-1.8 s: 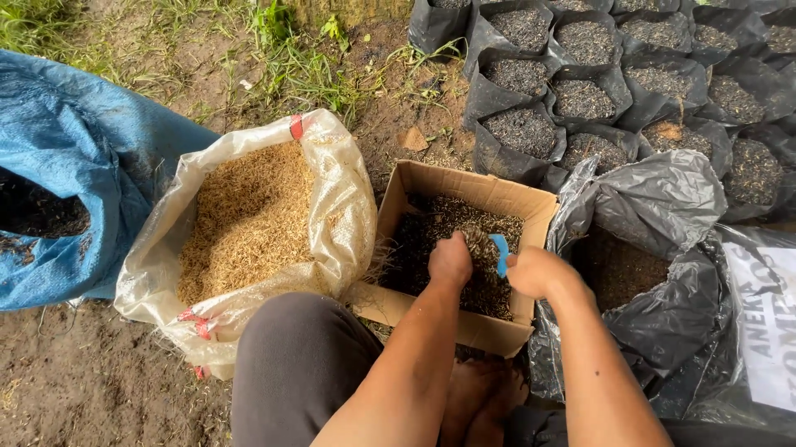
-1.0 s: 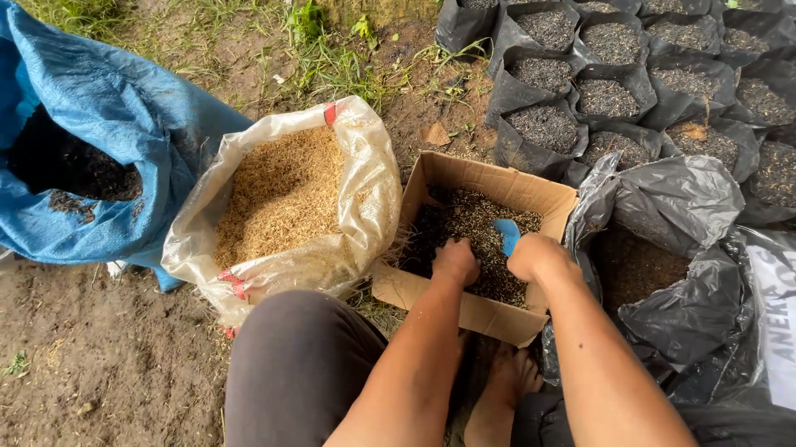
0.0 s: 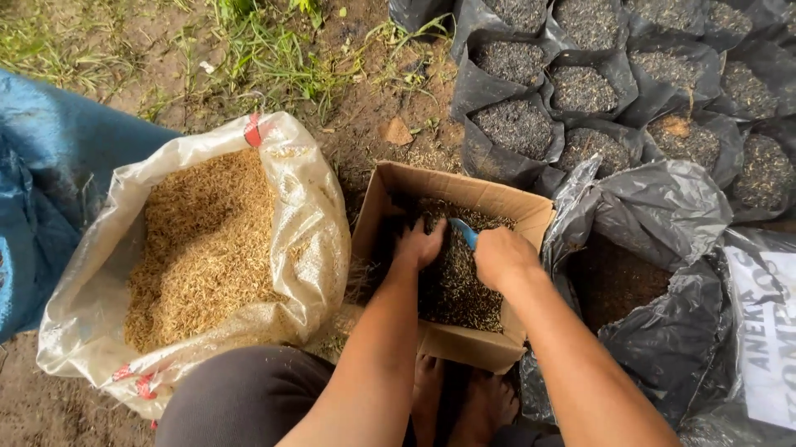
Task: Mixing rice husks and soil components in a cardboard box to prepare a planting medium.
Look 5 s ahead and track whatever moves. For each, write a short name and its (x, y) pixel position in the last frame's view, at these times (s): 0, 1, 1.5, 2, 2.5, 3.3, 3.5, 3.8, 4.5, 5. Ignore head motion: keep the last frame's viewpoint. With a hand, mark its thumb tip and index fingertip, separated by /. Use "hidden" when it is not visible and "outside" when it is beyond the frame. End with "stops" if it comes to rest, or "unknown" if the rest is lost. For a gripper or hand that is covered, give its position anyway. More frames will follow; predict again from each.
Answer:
blue garden trowel with wooden handle: (469, 235) (496, 237) (493, 230) (492, 257) (500, 254) (486, 250) (493, 249) (506, 287) (485, 266) (505, 271)
left hand: (444, 214)/(420, 217) (437, 218)/(434, 223) (459, 218)/(425, 201) (459, 242)/(449, 255) (462, 304)/(419, 253) (454, 268)/(404, 226) (456, 292)/(393, 265) (463, 275)/(403, 269) (437, 209)/(412, 224) (470, 270)/(414, 252)
right hand: (491, 256)/(490, 266) (533, 238)/(525, 242) (494, 249)/(501, 252) (518, 262)/(520, 264) (510, 268)/(514, 277) (507, 263)/(517, 274) (512, 273)/(520, 268) (498, 311)/(500, 320) (497, 262)/(513, 277) (502, 297)/(509, 304)

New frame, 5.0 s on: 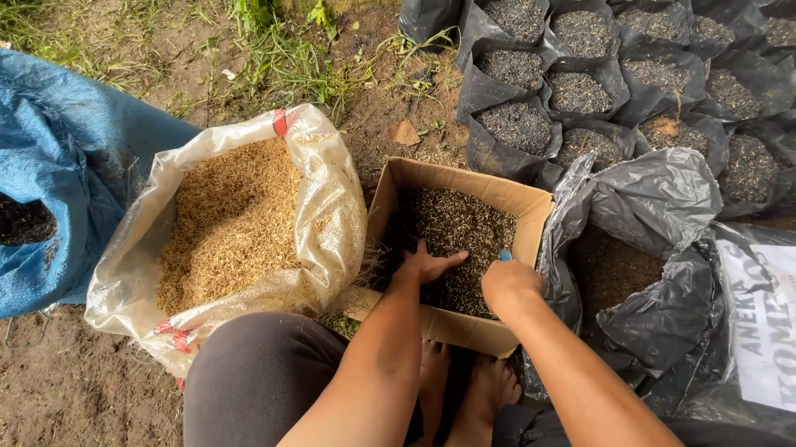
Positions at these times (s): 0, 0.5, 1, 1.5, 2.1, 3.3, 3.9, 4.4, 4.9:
blue garden trowel with wooden handle: (505, 256) (481, 268) (514, 210) (481, 231) (509, 215) (506, 216) (501, 220) (491, 235) (496, 233)
left hand: (472, 250)/(419, 239) (467, 235)/(431, 234) (467, 222)/(423, 212) (427, 184)/(426, 201) (457, 214)/(412, 203) (479, 233)/(442, 196) (441, 191)/(421, 192) (454, 217)/(450, 226) (454, 233)/(445, 216)
right hand: (502, 280)/(509, 287) (499, 267)/(510, 289) (530, 227)/(533, 239) (491, 251)/(494, 248) (534, 228)/(534, 236) (533, 227)/(533, 237) (501, 243)/(507, 255) (509, 245)/(511, 247) (532, 236)/(529, 232)

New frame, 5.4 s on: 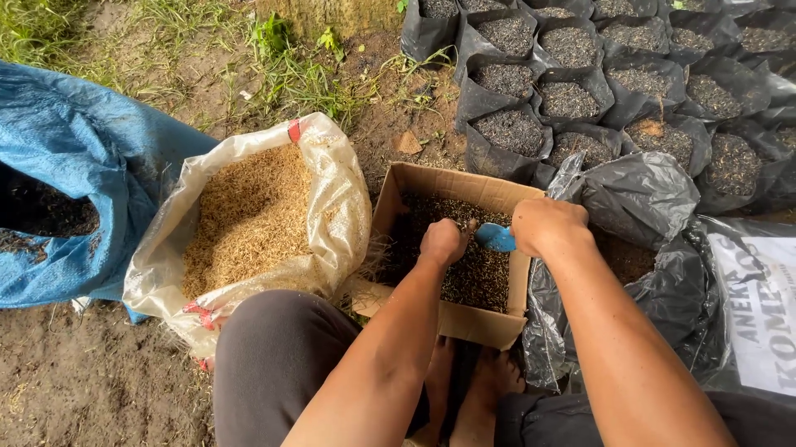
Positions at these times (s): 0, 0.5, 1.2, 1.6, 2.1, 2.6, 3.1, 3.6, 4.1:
blue garden trowel with wooden handle: (499, 237) (494, 232) (492, 217) (491, 222) (500, 244) (476, 198) (280, 121) (265, 158) (272, 203)
left hand: (466, 226)/(460, 246) (463, 239)/(461, 245) (470, 223)/(475, 209) (476, 196)/(472, 202) (469, 199)/(462, 203) (415, 177)/(422, 174) (264, 155)/(254, 159) (238, 236)/(196, 217) (227, 205)/(177, 186)
right hand: (536, 235)/(532, 235) (537, 232)/(528, 235) (519, 219)/(522, 228) (518, 223)/(521, 231) (523, 226)/(530, 238) (506, 183)/(551, 222) (304, 130)/(360, 160) (288, 177)/(314, 158) (281, 204)/(325, 197)

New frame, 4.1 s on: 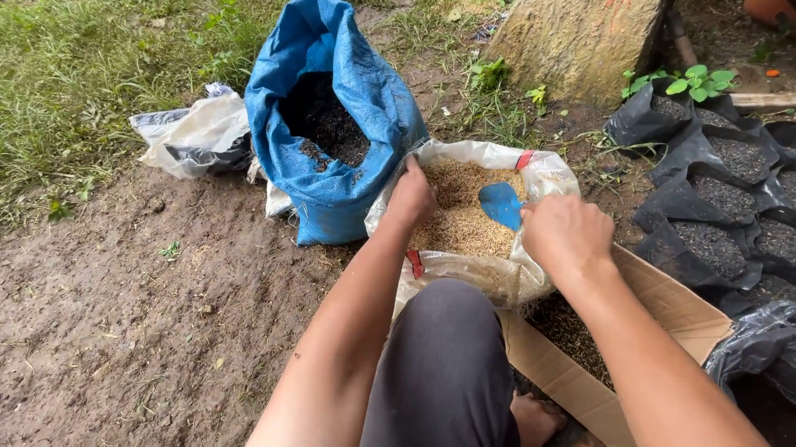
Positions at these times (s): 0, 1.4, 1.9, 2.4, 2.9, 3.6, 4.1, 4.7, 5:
blue garden trowel with wooden handle: (506, 209) (460, 208) (494, 207) (577, 208) (703, 293) (688, 344) (706, 340) (693, 337) (721, 317)
left hand: (438, 192)/(410, 162) (436, 204)/(433, 179) (457, 166)/(450, 166) (550, 155)/(529, 166) (708, 255)/(647, 239) (642, 326)/(632, 310) (625, 314)/(625, 309) (630, 319)/(629, 304) (669, 298)/(661, 286)
right hand: (521, 213)/(548, 223) (485, 217)/(481, 230) (526, 213)/(524, 226) (627, 218)/(613, 242) (763, 307)/(745, 335) (732, 343)/(734, 359) (760, 353)/(760, 365) (738, 349)/(748, 364) (751, 324)/(784, 346)

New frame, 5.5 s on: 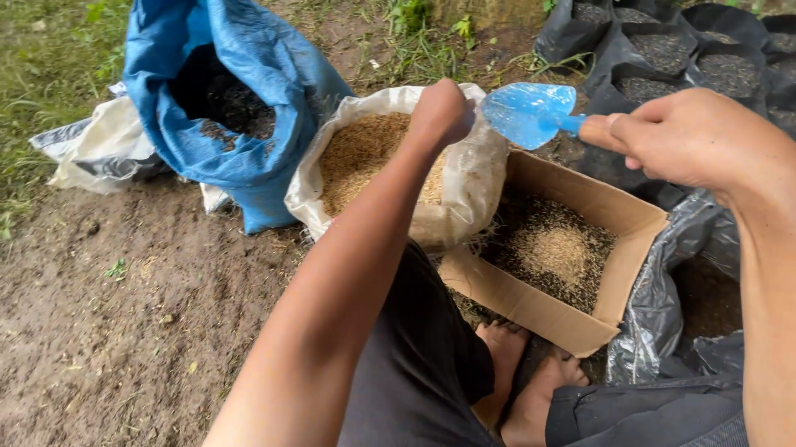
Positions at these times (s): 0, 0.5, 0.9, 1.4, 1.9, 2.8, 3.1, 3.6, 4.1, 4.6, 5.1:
blue garden trowel with wooden handle: (547, 119) (431, 146) (418, 165) (400, 166) (393, 171) (410, 154) (430, 149) (557, 146) (663, 226) (638, 256) (622, 247)
left hand: (473, 101)/(454, 107) (382, 174)/(356, 169) (382, 204)/(349, 199) (384, 201)/(356, 191) (370, 167)/(361, 166) (367, 120)/(361, 125) (401, 107)/(390, 114) (519, 95)/(501, 124) (658, 211)/(605, 186) (589, 249)/(582, 232) (562, 233)/(560, 238)
right hand: (613, 122)/(614, 155) (460, 128)/(469, 115) (432, 155)/(464, 144) (414, 183)/(425, 186) (395, 193)/(408, 196) (423, 167)/(427, 163) (441, 157)/(448, 151) (573, 157)/(572, 153) (683, 237)/(673, 232) (659, 270)/(652, 260) (647, 262)/(649, 245)

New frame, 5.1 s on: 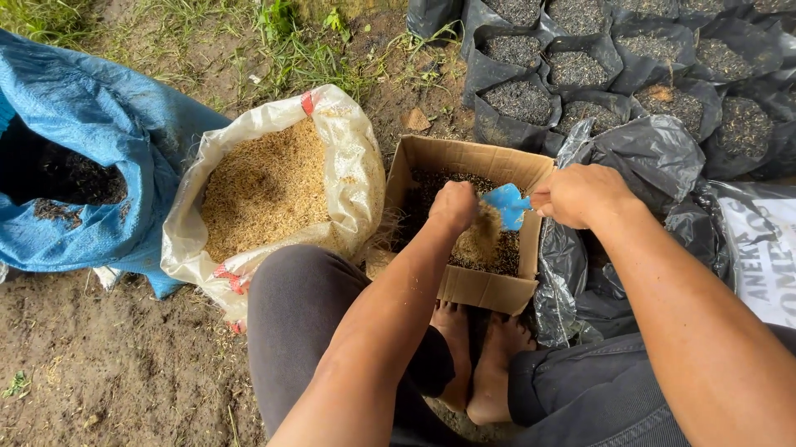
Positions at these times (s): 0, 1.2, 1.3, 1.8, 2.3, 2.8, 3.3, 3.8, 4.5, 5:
blue garden trowel with wooden handle: (514, 205) (519, 178) (514, 164) (364, 101) (286, 164) (294, 165) (278, 168) (257, 190) (256, 185) (274, 180)
left hand: (468, 204)/(469, 209) (485, 175)/(476, 184) (486, 164)/(474, 170) (329, 84)/(332, 92) (254, 176)/(246, 178) (216, 207)/(202, 183) (231, 206)/(219, 189) (215, 212)/(215, 197) (252, 194)/(231, 173) (268, 186)/(255, 171)
right hand: (536, 213)/(536, 196) (535, 181)/(569, 180) (529, 167)/(583, 194) (384, 107)/(440, 147) (304, 160)/(323, 151) (320, 172)/(330, 171) (282, 196)/(296, 199) (269, 200)/(286, 200) (265, 196)/(281, 202) (279, 183)/(299, 182)

